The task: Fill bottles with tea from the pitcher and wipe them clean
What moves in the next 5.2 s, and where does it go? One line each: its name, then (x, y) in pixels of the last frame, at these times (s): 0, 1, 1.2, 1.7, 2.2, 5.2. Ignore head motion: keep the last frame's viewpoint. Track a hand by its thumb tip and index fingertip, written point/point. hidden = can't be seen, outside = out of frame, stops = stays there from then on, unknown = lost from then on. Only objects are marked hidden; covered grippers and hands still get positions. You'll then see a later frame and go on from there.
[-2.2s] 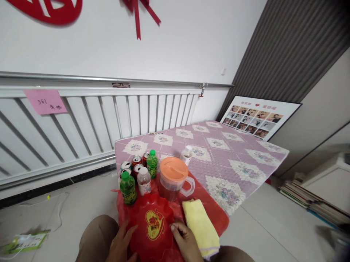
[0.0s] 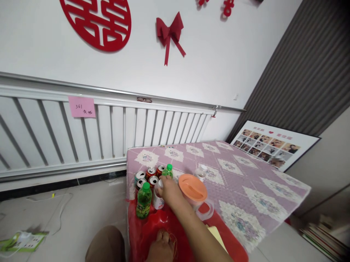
clear plastic bottle with white label: (159, 198) (183, 230) (179, 238) (171, 233) (169, 234) (167, 234)
white bottle cap: (161, 183) (203, 219) (194, 223) (174, 223) (173, 224) (172, 226)
right hand: (160, 187)/(159, 180) (200, 225)/(196, 204) (193, 231)/(190, 208) (175, 235)/(173, 215) (172, 230)/(174, 221) (170, 236)/(177, 212)

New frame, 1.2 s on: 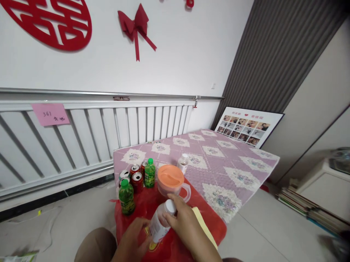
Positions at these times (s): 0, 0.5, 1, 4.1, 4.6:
clear plastic bottle with white label: (160, 223) (154, 221) (152, 221) (152, 222) hidden
white bottle cap: (171, 206) (154, 211) stops
left hand: (147, 238)/(151, 226) (158, 224)/(157, 206) (156, 224)/(156, 209) (157, 223)/(154, 210) unknown
right hand: (168, 213)/(167, 194) (153, 221)/(152, 203) (150, 217)/(152, 209) (149, 223)/(156, 200) (152, 218)/(152, 205)

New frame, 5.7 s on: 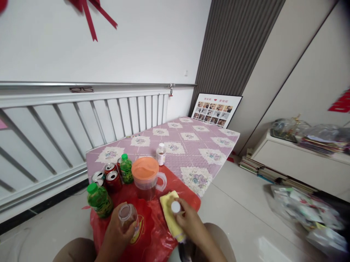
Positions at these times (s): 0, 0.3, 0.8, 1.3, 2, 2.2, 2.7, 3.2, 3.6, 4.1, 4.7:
white bottle cap: (176, 207) (171, 212) (165, 221) (158, 230) stops
folded yellow cloth: (172, 216) (172, 216) (172, 216) (172, 215) (179, 205) (179, 206) (177, 208) (175, 207) (179, 206) (175, 207) (175, 207)
right hand: (177, 212)/(173, 200) (167, 230)/(159, 220) (163, 233)/(154, 222) (177, 211)/(180, 199) (182, 200)/(179, 190) (181, 197)/(183, 190) (178, 202)/(179, 199) (178, 195)/(176, 193) (165, 212)/(164, 195) (173, 191)/(174, 181) (158, 172)/(157, 177)

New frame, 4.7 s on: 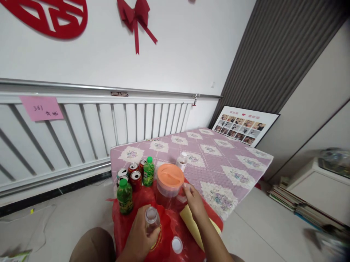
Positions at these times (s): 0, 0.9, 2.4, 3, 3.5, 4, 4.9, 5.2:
tea pitcher with orange lid: (169, 187) (170, 188) (168, 189) (168, 188) (168, 186) (167, 186) (179, 206) (187, 219)
left hand: (155, 227)/(151, 207) (154, 226)/(151, 207) (154, 230)/(149, 204) (148, 235)/(147, 209) stops
right hand: (184, 183)/(181, 188) (186, 184)/(183, 193) stops

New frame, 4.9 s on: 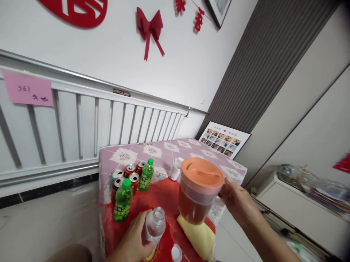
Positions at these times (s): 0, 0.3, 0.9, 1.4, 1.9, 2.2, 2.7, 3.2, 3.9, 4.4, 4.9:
tea pitcher with orange lid: (191, 206) (204, 217) (198, 222) (193, 221) (191, 222) (190, 222) (191, 222) (192, 222) stops

